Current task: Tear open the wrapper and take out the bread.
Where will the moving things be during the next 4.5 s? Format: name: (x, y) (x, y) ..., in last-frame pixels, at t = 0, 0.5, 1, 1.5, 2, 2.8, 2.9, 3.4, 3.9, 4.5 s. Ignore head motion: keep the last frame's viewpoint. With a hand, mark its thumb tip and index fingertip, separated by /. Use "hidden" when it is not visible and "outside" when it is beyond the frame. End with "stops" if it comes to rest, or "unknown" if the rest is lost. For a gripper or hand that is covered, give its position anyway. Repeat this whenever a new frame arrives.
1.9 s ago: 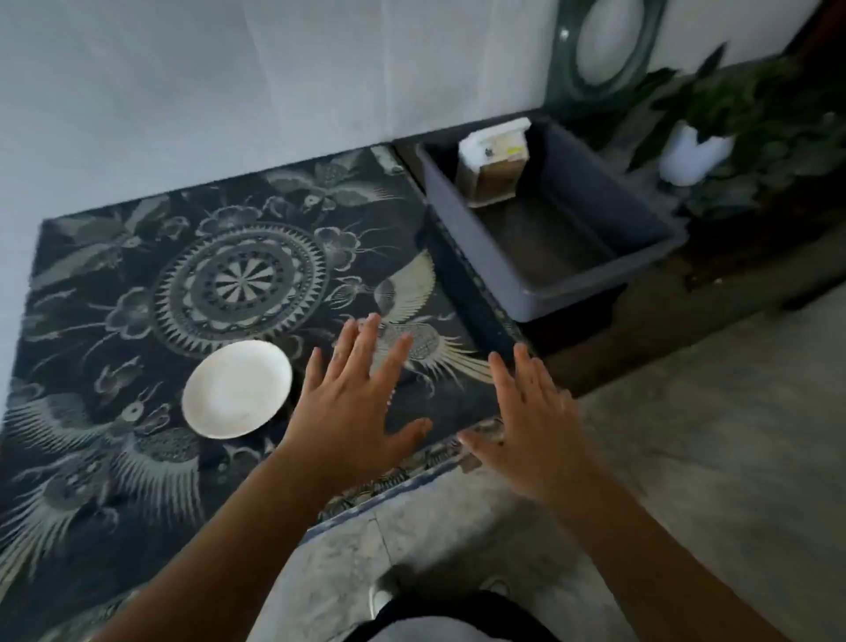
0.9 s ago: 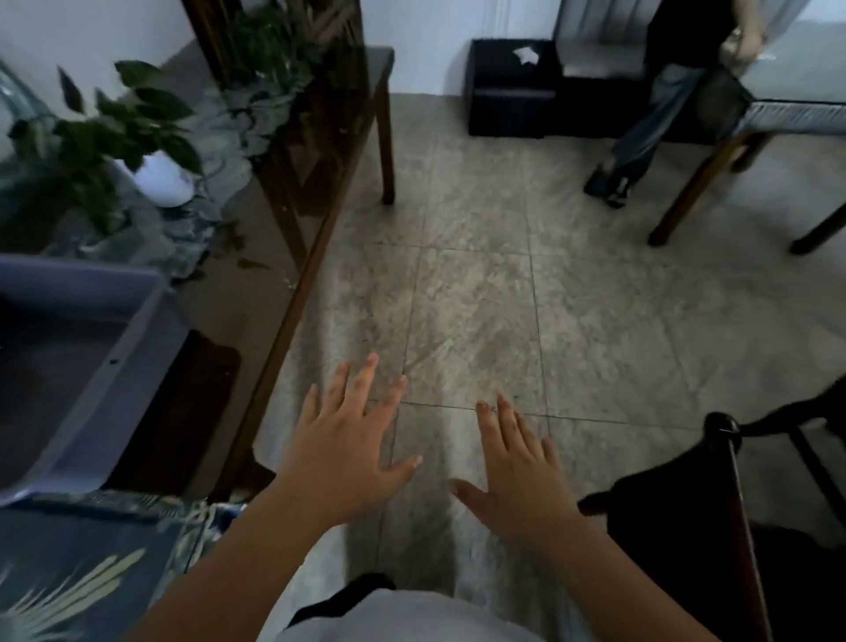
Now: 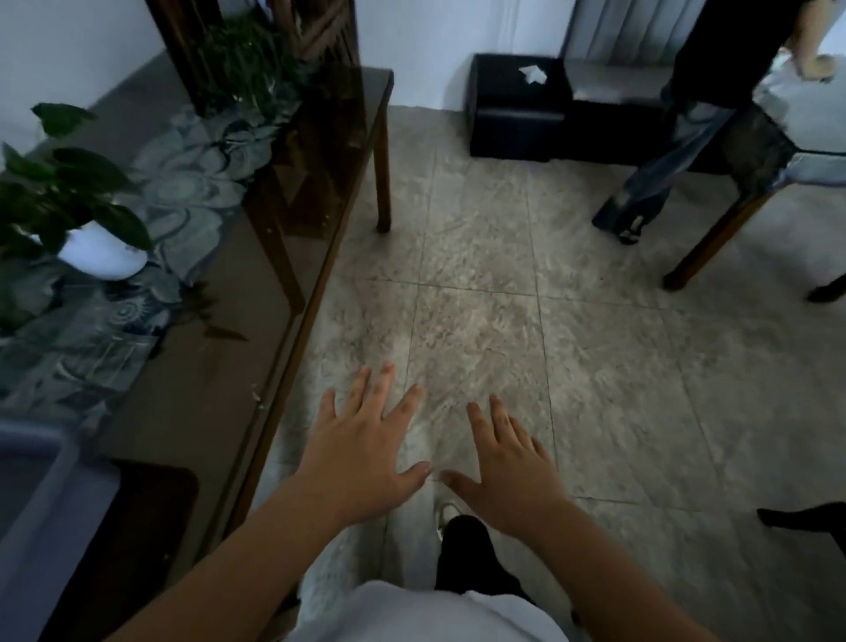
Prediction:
left hand: (432, 458)/(417, 375) (324, 410)/(257, 373) (128, 593)/outside outside outside outside outside outside outside outside
right hand: (440, 467)/(473, 397) (345, 395)/(318, 334) (152, 576)/(69, 521) (10, 585)/outside outside outside outside outside outside outside

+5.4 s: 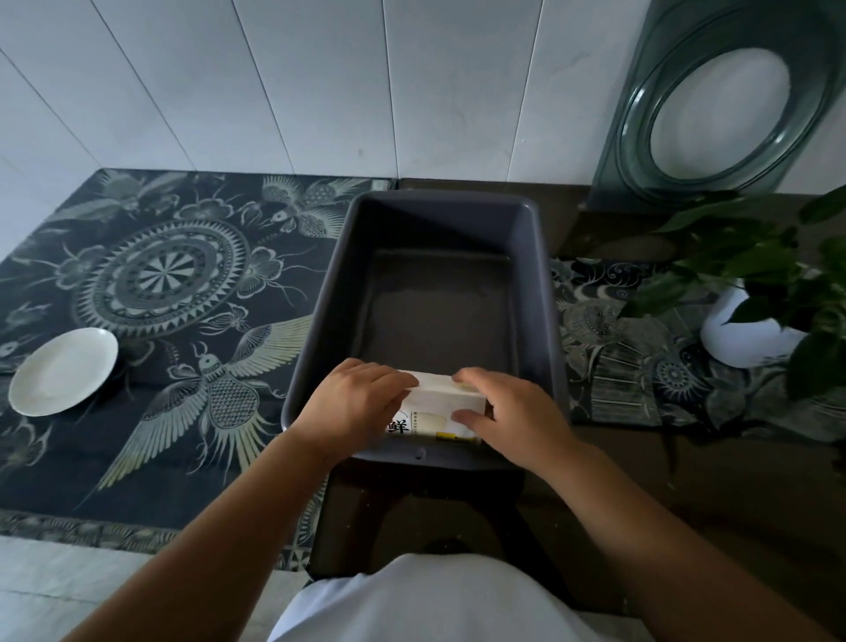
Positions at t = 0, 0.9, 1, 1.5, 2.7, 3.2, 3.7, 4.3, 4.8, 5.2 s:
white paper bread bag: (431, 406) (437, 411) (434, 410) (451, 412) (430, 377) (433, 381) (436, 389) (419, 379) (430, 361) (443, 363)
left hand: (400, 393)/(407, 384) (413, 391)/(410, 391) (411, 385)/(410, 387) (424, 402)/(435, 377) (413, 453)/(438, 423) (411, 440)/(399, 415) (387, 445)/(391, 407) (357, 446)/(399, 427) (367, 437)/(384, 429) (369, 435)/(391, 415)
right hand: (454, 407)/(453, 378) (464, 394)/(458, 384) (460, 390)/(459, 385) (467, 390)/(466, 397) (453, 319)/(445, 311) (447, 416)/(495, 400) (490, 438)/(515, 417) (441, 381)/(456, 391) (330, 388)/(339, 359) (412, 388)/(421, 375)

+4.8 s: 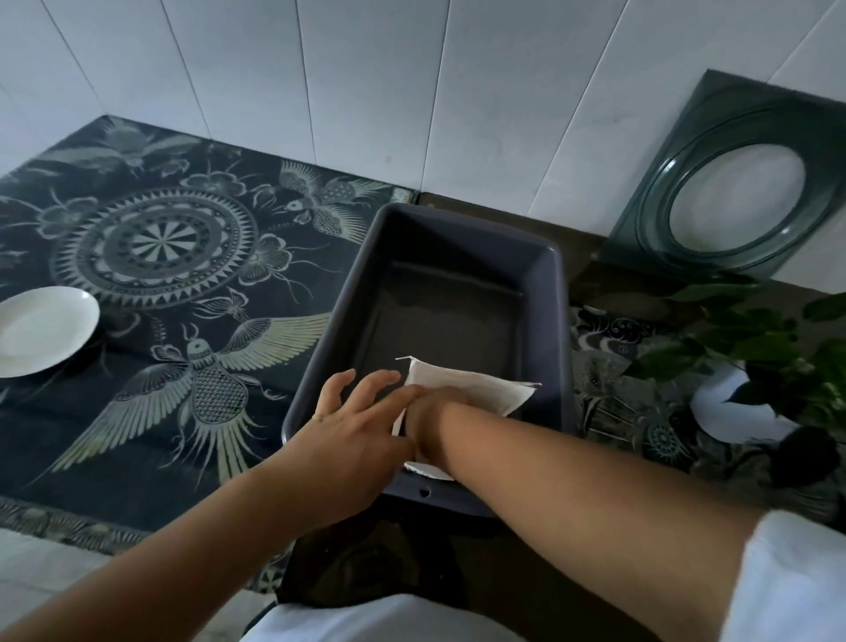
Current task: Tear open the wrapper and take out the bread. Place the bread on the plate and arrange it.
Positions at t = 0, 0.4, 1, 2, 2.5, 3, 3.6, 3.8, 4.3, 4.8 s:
white paper bread bag: (463, 404) (476, 408) (487, 416) (504, 468) (504, 468) (504, 468) (504, 468) (504, 468) (504, 468) hidden
stack of brown bread slices: hidden hidden hidden (525, 355) (521, 356) (495, 374) (417, 417) (301, 479) outside outside
left hand: (383, 472)/(402, 466) (385, 470)/(411, 452) (415, 462)/(440, 400) (516, 363)/(497, 311) (511, 326)/(492, 303) (479, 371)/(457, 353) (389, 428)/(370, 394) (260, 510)/(249, 468) outside unknown
right hand: (342, 407)/(353, 377) (422, 418)/(430, 404) (428, 421)/(428, 421) (510, 345)/(486, 295) (523, 403)/(533, 328) (514, 396)/(511, 356) (444, 419)/(436, 372) (319, 473)/(325, 416) outside outside

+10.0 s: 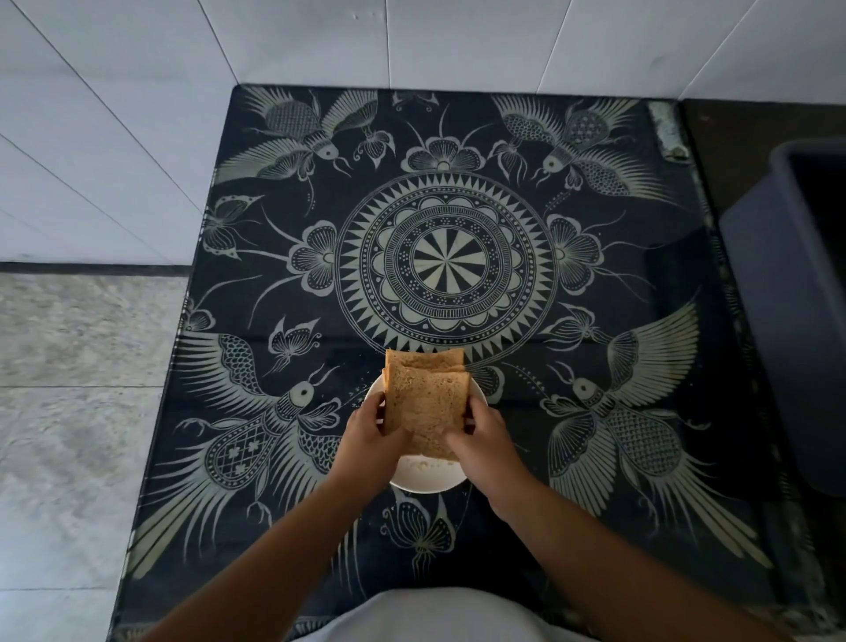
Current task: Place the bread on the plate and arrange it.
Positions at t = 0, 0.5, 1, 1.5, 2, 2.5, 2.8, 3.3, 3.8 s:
stack of brown bread slices: (426, 405) (426, 405) (425, 420) (424, 424) (424, 428) (424, 428) (425, 427) (425, 431) (424, 421)
left hand: (409, 425)/(401, 394) (411, 432)/(392, 390) (404, 459)/(389, 418) (407, 470)/(396, 431) (404, 475)/(383, 430) (409, 447)/(408, 399) (413, 456)/(409, 413) (405, 467)/(379, 409) (405, 483)/(366, 416)
right hand: (441, 427)/(450, 396) (441, 430)/(462, 385) (441, 455)/(451, 416) (440, 459)/(451, 426) (431, 470)/(454, 426) (429, 449)/(447, 411) (431, 448)/(449, 413) (440, 460)/(456, 416) (445, 451)/(472, 420)

